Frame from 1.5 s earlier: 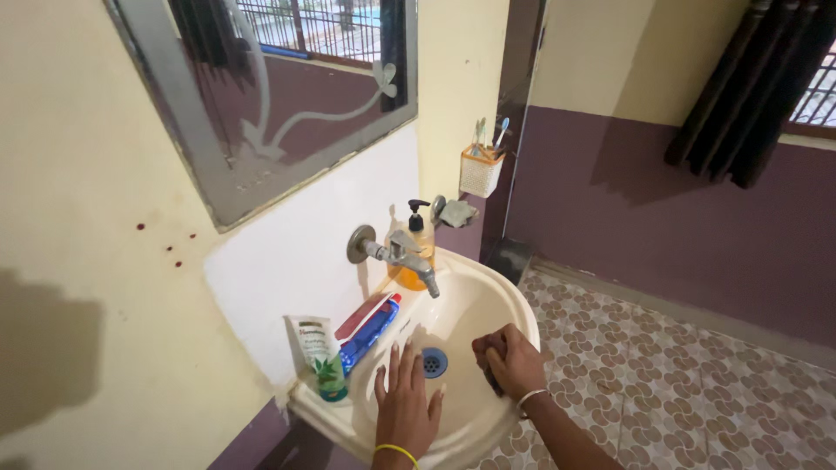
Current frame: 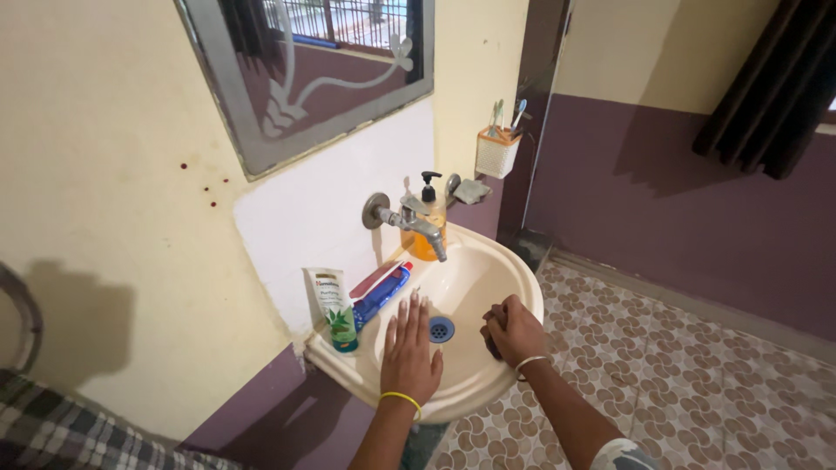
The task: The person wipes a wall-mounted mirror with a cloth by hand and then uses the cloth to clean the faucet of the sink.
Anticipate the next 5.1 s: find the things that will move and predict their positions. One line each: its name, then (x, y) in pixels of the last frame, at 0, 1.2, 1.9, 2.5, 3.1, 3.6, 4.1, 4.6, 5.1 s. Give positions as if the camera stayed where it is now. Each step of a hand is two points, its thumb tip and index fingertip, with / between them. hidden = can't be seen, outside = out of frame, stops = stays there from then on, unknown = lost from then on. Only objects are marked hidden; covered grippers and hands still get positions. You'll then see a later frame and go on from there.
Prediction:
dark maroon cloth: (494, 332) outside outside outside outside outside outside outside outside
left hand: (439, 352)/(422, 300) outside outside outside outside outside outside stops
right hand: (493, 315)/(503, 312) outside outside outside outside outside outside outside outside

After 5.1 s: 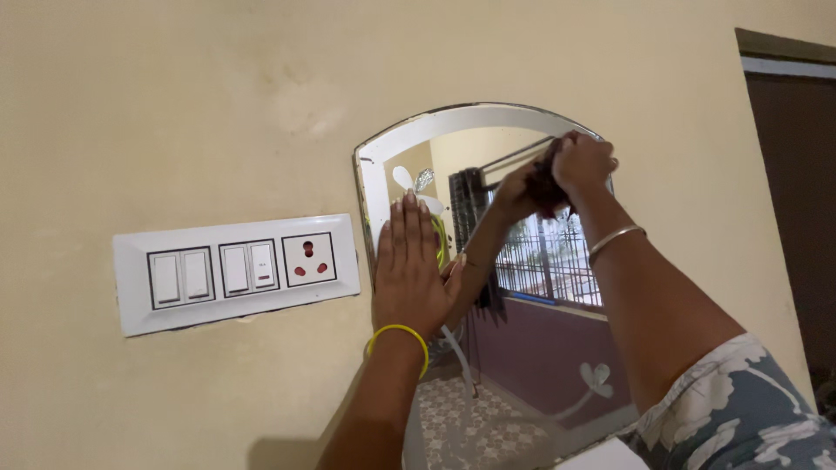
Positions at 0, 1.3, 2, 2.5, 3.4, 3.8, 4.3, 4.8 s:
dark maroon cloth: (555, 172) (485, 134) (380, 164) (383, 197) (386, 238) (382, 202) (373, 176) (405, 156)
left hand: (460, 257)/(417, 204) (456, 267)/(418, 217) (457, 275)/(417, 228) (461, 310)/(430, 261) (465, 338)/(448, 291) (459, 328)/(428, 274) (455, 326)/(424, 274) (452, 321)/(416, 270)
right hand: (567, 141)/(567, 143) (496, 143)/(480, 114) (417, 198)/(375, 164) (414, 225)/(371, 203) (413, 262)/(377, 249) (407, 227)/(373, 204) (407, 199)/(367, 179) (435, 180)/(399, 152)

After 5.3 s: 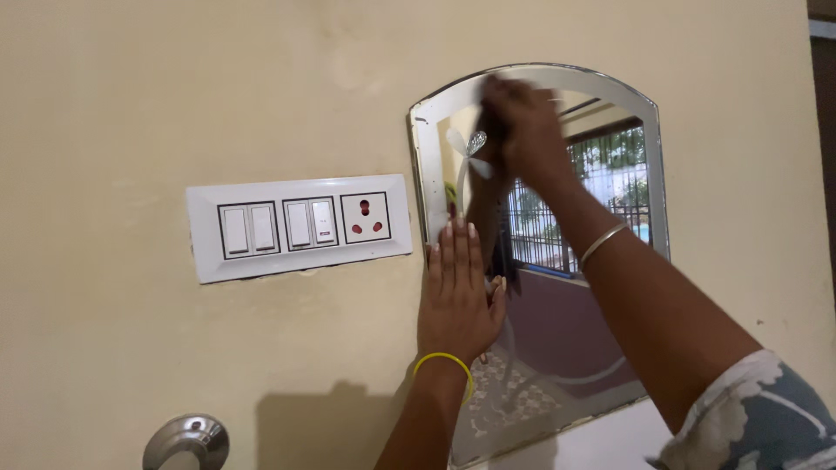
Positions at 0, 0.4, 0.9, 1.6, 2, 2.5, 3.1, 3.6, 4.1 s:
dark maroon cloth: (494, 102) (455, 100) (485, 106) (602, 136) (616, 138) (525, 90) (519, 79) (502, 103) (597, 151)
left hand: (501, 280)/(465, 226) (503, 281)/(470, 225) (509, 292)/(489, 229) (511, 228)/(486, 161) (506, 196)/(473, 127) (507, 195)/(468, 131) (506, 198)/(474, 134) (506, 199)/(473, 136) (502, 196)/(463, 141)
right hand: (514, 122)/(487, 88) (487, 140)/(456, 105) (503, 133)/(480, 97) (601, 155)/(600, 121) (618, 149)/(614, 121) (542, 110)/(528, 83) (526, 103)/(518, 65) (507, 133)/(500, 107) (611, 143)/(595, 137)

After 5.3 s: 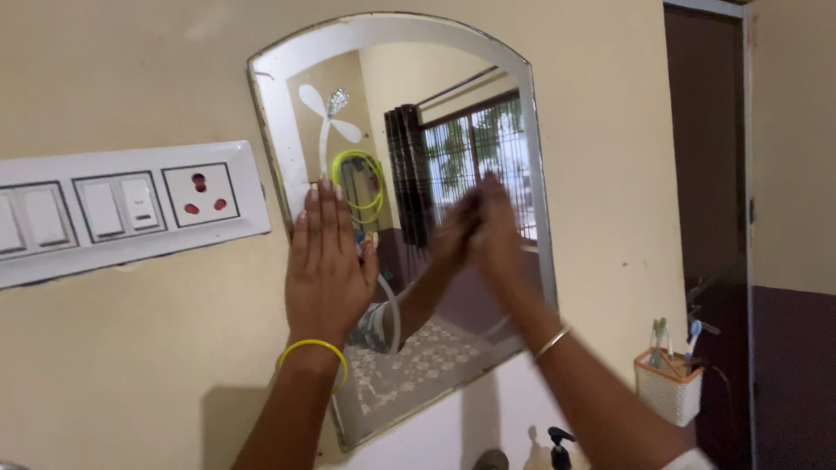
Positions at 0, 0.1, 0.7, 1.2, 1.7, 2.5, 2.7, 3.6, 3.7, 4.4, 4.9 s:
dark maroon cloth: (481, 202) (411, 230) (401, 274) (459, 283) (511, 273) (521, 303) (506, 330) (521, 325) (530, 300) (515, 242) (497, 223)
left hand: (369, 240)/(334, 191) (367, 243)/(335, 194) (369, 294)/(341, 249) (370, 309)/(348, 264) (362, 318)/(355, 272) (397, 345)/(396, 301) (393, 347)/(396, 301) (394, 342)/(394, 298) (396, 341)/(394, 298) (394, 349)/(394, 303) (399, 347)/(366, 295)
right hand: (494, 191)/(471, 199) (421, 251)/(413, 223) (430, 276)/(426, 253) (472, 286)/(463, 270) (520, 272)/(513, 257) (532, 307)/(529, 276) (512, 342)/(512, 311) (527, 332)/(534, 305) (537, 294)/(540, 273) (529, 224)/(515, 221) (509, 221)/(508, 196)

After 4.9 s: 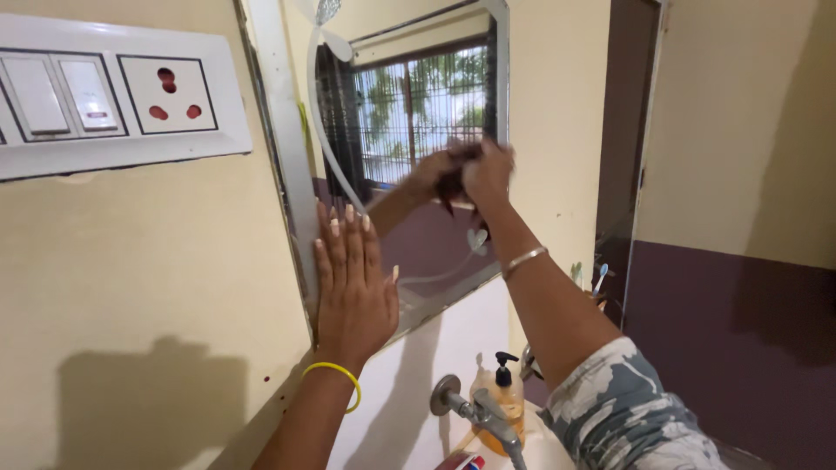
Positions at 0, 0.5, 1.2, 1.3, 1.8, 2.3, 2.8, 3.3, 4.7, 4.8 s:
dark maroon cloth: (468, 162) (487, 186) (396, 72) (387, 71) outside outside outside (248, 30) (267, 27) (277, 107)
left hand: (394, 273)/(363, 222) (400, 272)/(363, 214) (392, 257)/(361, 195) (391, 242)/(357, 179) (384, 218)/(352, 155) (395, 231)/(375, 167) (396, 230)/(381, 167) (386, 229)/(373, 171) (395, 261)/(386, 200) (394, 290)/(385, 229)
right hand: (480, 160)/(479, 136) (490, 178)/(490, 163) (403, 86)/(380, 45) (385, 85)/(376, 44) (344, 1)/outside outside outside (303, 58)/(232, 15) (305, 72)/(248, 29) (327, 141)/(264, 106)

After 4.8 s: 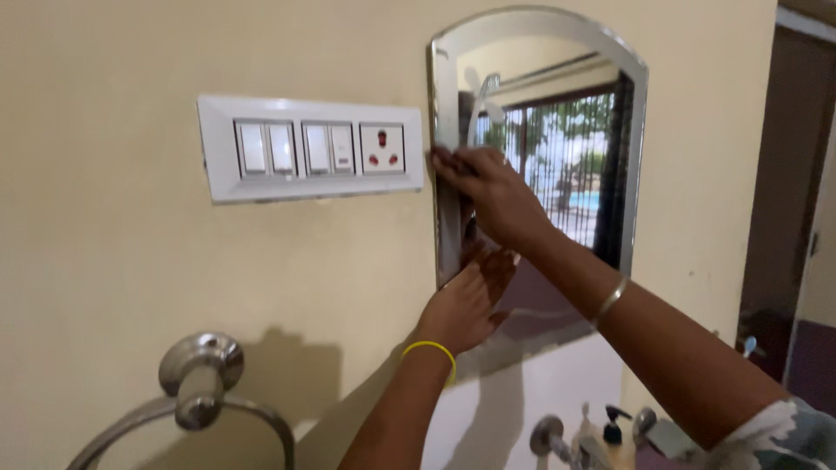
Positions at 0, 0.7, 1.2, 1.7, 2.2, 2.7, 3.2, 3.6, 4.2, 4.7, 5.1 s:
dark maroon cloth: (444, 161) (456, 350) (461, 371) (527, 331) (580, 322) (478, 357) (527, 320) (558, 300) (580, 281) (547, 292) (555, 257)
left hand: (510, 315)/(508, 261) (471, 440)/(449, 433) (438, 360)/(452, 312) (444, 356)/(456, 312) (454, 355)/(457, 314) (510, 287)/(507, 234) (509, 287)/(500, 236) (504, 290)/(498, 241) (504, 292)/(502, 243) stops
right hand: (475, 187)/(436, 160) (486, 380)/(446, 354) (487, 404)/(453, 376) (530, 333)/(517, 322) (578, 328)/(581, 298) (495, 390)/(474, 355) (527, 323)/(520, 306) (559, 310)/(563, 279) (585, 294)/(595, 260) (550, 292)/(551, 282) (562, 269)/(574, 237)

